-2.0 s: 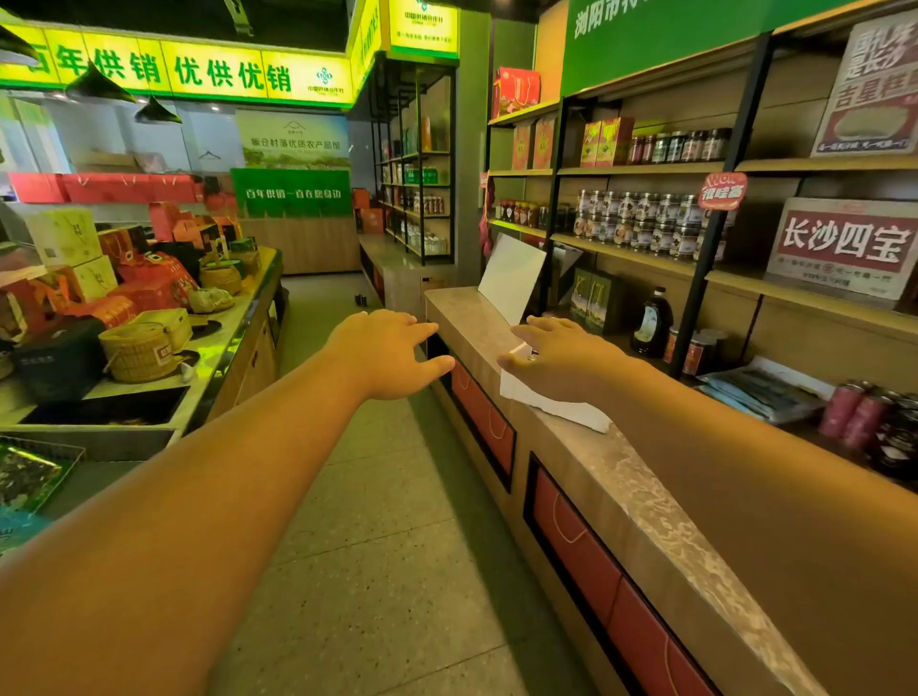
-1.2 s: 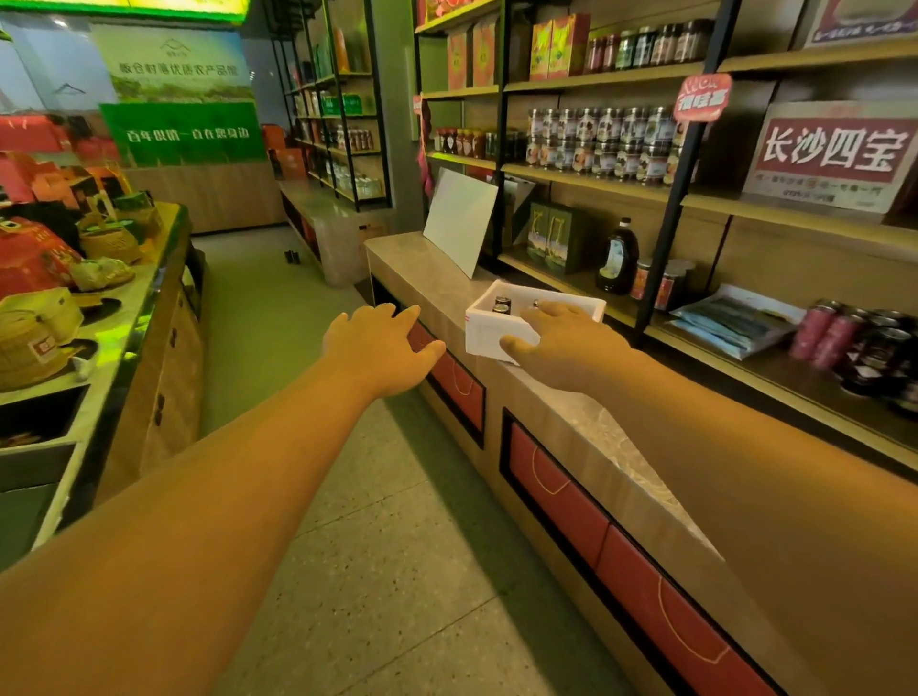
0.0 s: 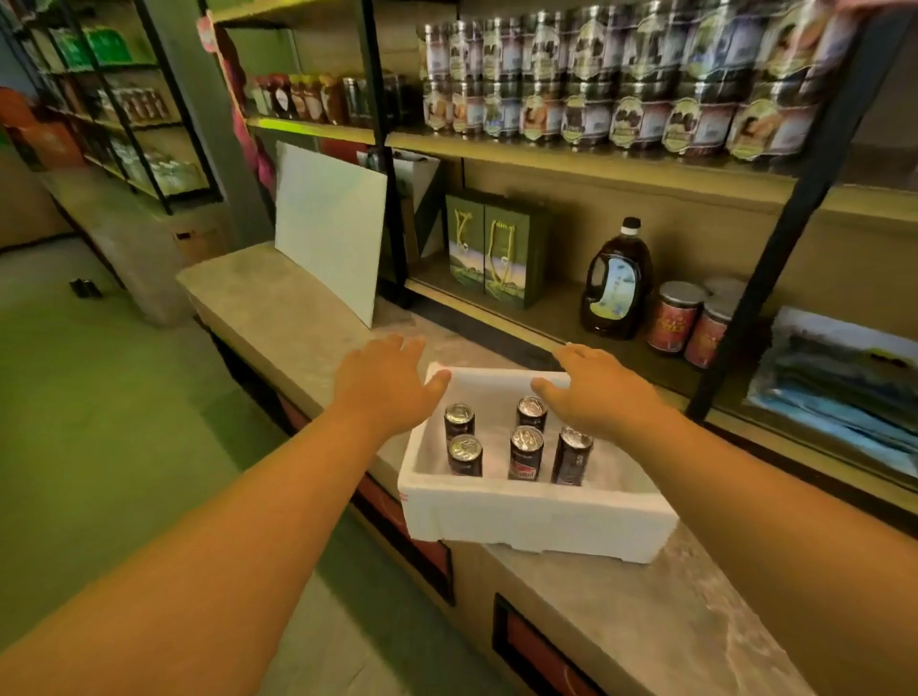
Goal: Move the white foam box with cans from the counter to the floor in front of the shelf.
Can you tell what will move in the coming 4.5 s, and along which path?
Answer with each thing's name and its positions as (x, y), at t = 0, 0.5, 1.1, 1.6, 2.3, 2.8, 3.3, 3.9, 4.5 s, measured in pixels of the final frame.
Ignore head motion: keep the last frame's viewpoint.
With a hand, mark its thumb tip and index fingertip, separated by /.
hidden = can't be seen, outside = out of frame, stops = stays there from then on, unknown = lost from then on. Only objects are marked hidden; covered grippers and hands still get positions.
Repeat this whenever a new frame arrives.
white foam box: (528, 466) (528, 466) (530, 464) (527, 463) (492, 432) (288, 375) (73, 336) (8, 269) outside
black Pepsi can: (459, 420) (459, 420) (459, 420) (463, 423) (419, 396) (175, 351) outside outside outside
black Pepsi can: (465, 456) (465, 456) (465, 456) (470, 458) (429, 430) (185, 384) outside outside outside
black Pepsi can: (525, 453) (525, 453) (525, 453) (527, 453) (489, 418) (261, 350) (19, 306) outside outside
black Pepsi can: (571, 456) (571, 456) (571, 456) (572, 454) (535, 414) (317, 333) (79, 286) (9, 222) outside
left hand: (446, 367)/(418, 335) (456, 358)/(436, 345) (451, 403)/(431, 396) (437, 433)/(427, 416) (383, 412)/(381, 397) (133, 377)/(128, 366) outside outside outside
right hand: (532, 378)/(553, 342) (572, 363)/(602, 352) (625, 433)/(657, 421) (625, 455)/(637, 438) (589, 402)/(594, 387) (378, 319)/(389, 304) (156, 272)/(177, 267) (69, 211)/(87, 206) (15, 178)/(32, 174)

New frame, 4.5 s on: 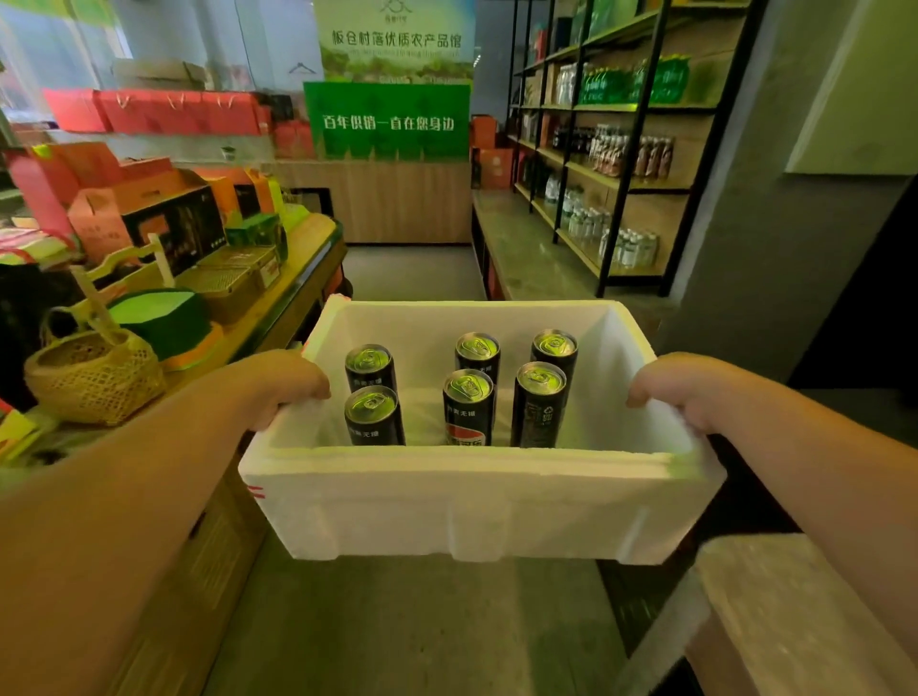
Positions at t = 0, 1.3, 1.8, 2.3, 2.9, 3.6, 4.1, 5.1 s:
white foam box: (479, 435) (425, 199) (431, 202) (435, 204) (443, 258) (448, 302) (452, 313) (453, 322)
black Pepsi can: (370, 366) (396, 191) (410, 201) (419, 206) (428, 259) (434, 302) (438, 314) (439, 322)
black Pepsi can: (373, 416) (397, 200) (409, 207) (417, 211) (426, 263) (432, 307) (436, 318) (437, 326)
black Pepsi can: (468, 409) (424, 196) (430, 200) (433, 203) (440, 257) (445, 301) (449, 312) (450, 319)
black Pepsi can: (538, 405) (449, 207) (450, 212) (450, 215) (456, 269) (460, 311) (463, 324) (465, 333)
right hand: (628, 393)/(644, 372) (471, 200)/(479, 201) unknown

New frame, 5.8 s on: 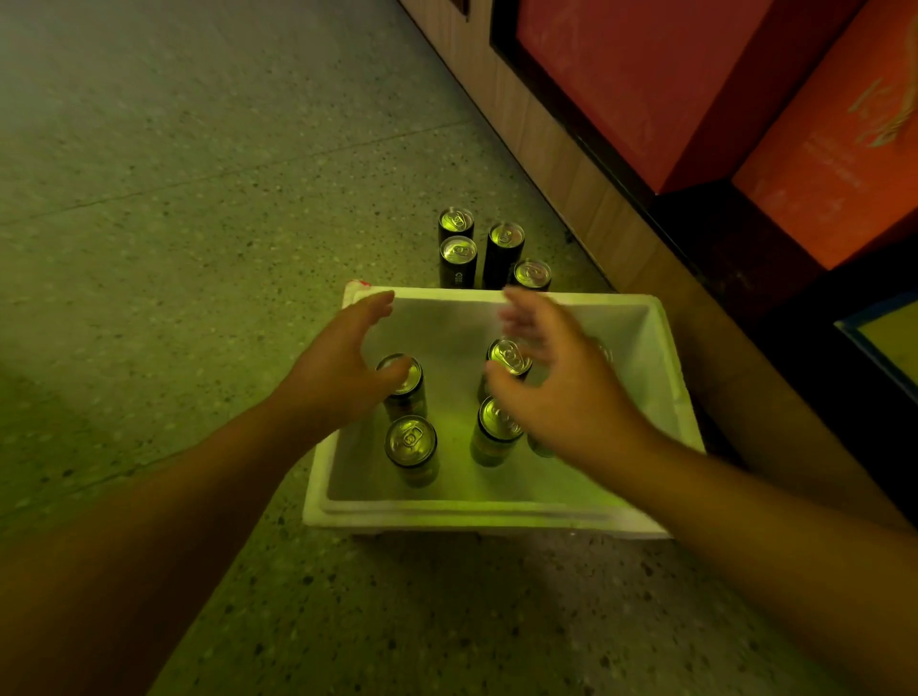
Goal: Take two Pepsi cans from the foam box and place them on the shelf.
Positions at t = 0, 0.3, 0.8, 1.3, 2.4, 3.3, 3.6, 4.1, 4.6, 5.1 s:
black Pepsi can: (402, 385) (402, 385) (405, 379) (361, 247) hidden hidden hidden hidden hidden hidden
black Pepsi can: (413, 451) (413, 451) (405, 445) (443, 327) hidden hidden hidden hidden hidden hidden
left hand: (413, 364)/(394, 295) (431, 389)/(398, 316) (423, 397)/(400, 358) (394, 279)/(356, 224) unknown
right hand: (477, 372)/(494, 297) (393, 453)/(417, 379) (388, 462)/(409, 427) (409, 354)/(440, 321) unknown

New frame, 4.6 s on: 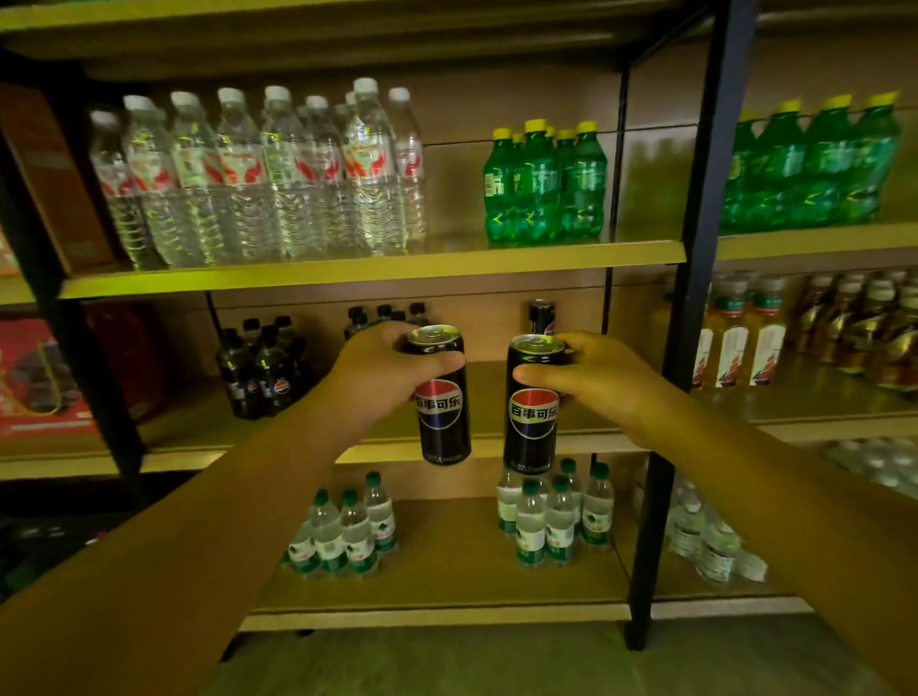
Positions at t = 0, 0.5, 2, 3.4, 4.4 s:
black Pepsi can: (440, 395) (442, 355) (480, 352) (488, 332) (489, 338)
black Pepsi can: (534, 405) (505, 357) (521, 353) (516, 333) (516, 338)
left hand: (465, 355)/(438, 339) (461, 332)/(447, 316) (486, 364)/(467, 354) (493, 344)/(481, 340) (494, 405)/(479, 375)
right hand: (514, 367)/(523, 344) (494, 334)/(511, 315) (517, 373)/(534, 365) (511, 354)/(522, 350) (529, 407)/(541, 370)

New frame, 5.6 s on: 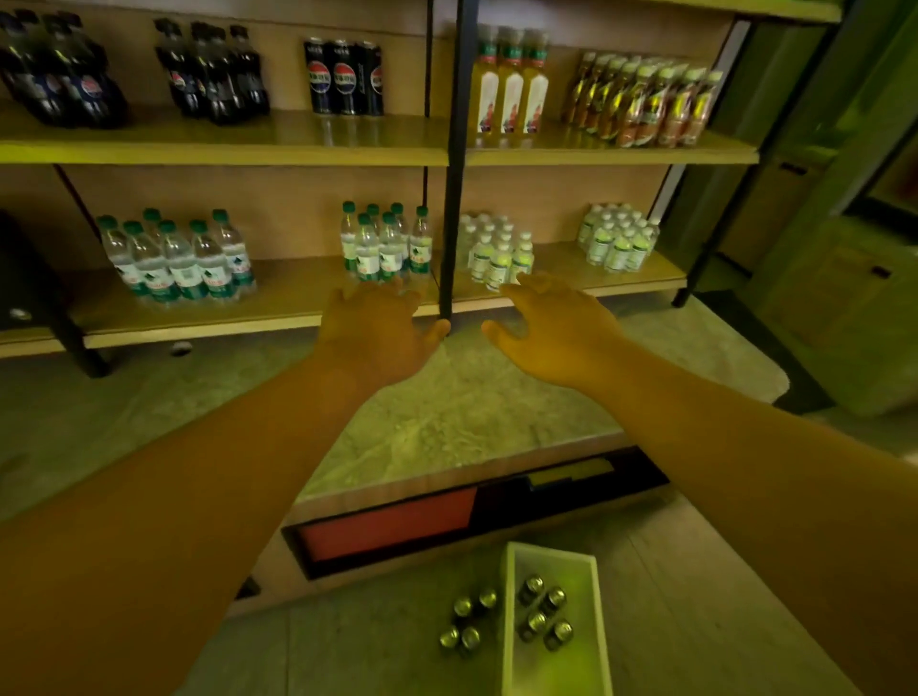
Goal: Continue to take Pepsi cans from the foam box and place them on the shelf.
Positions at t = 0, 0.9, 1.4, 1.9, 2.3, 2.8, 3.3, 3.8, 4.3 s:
black Pepsi can: (532, 626) (532, 626) (532, 626) (532, 626) (532, 626) (543, 623) (567, 553) (647, 394) (532, 230)
black Pepsi can: (559, 634) (559, 634) (559, 634) (559, 634) (559, 634) (561, 630) (593, 557) (703, 398) (646, 229)
left hand: (451, 328)/(424, 292) (617, 581)/(586, 541) (597, 558)/(577, 526) (558, 612)/(542, 584) (550, 630)/(532, 600) (551, 629)/(540, 611) (581, 557)/(560, 535) (663, 371)/(619, 333) (578, 169)/(523, 107)
right hand: (491, 327)/(509, 282) (636, 576)/(628, 533) (599, 572)/(594, 535) (566, 628)/(565, 595) (554, 649)/(556, 613) (556, 641)/(556, 615) (588, 570)/(590, 544) (686, 389)/(680, 344) (628, 143)/(608, 150)

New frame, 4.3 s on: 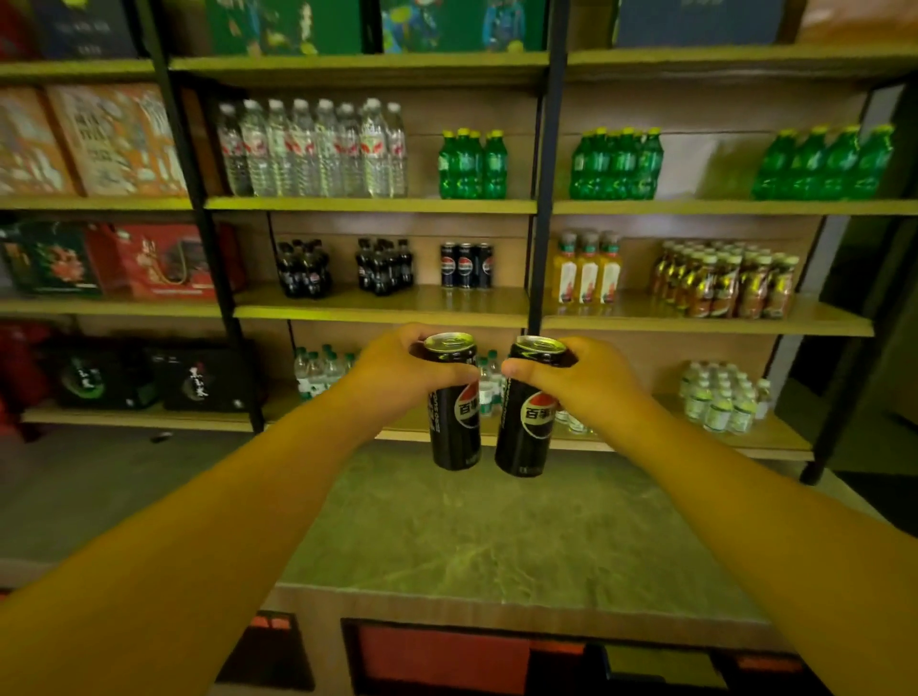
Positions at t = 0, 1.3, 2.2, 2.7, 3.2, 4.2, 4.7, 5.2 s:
black Pepsi can: (453, 400) (400, 263) (434, 268) (437, 273) (444, 270) stops
black Pepsi can: (531, 406) (437, 269) (466, 272) (472, 280) (466, 275) stops
left hand: (481, 371)/(463, 338) (413, 251)/(412, 242) (443, 262)/(441, 254) (442, 284)/(431, 278) (444, 280)/(439, 273) (437, 270)/(432, 262) (413, 290)/(412, 273) (437, 361)/(440, 337)
right hand: (502, 362)/(525, 356) (423, 246)/(439, 250) (452, 256)/(467, 258) (463, 293)/(475, 284) (460, 287)/(470, 281) (449, 271)/(463, 264) (441, 287)/(454, 276) (463, 367)/(486, 351)

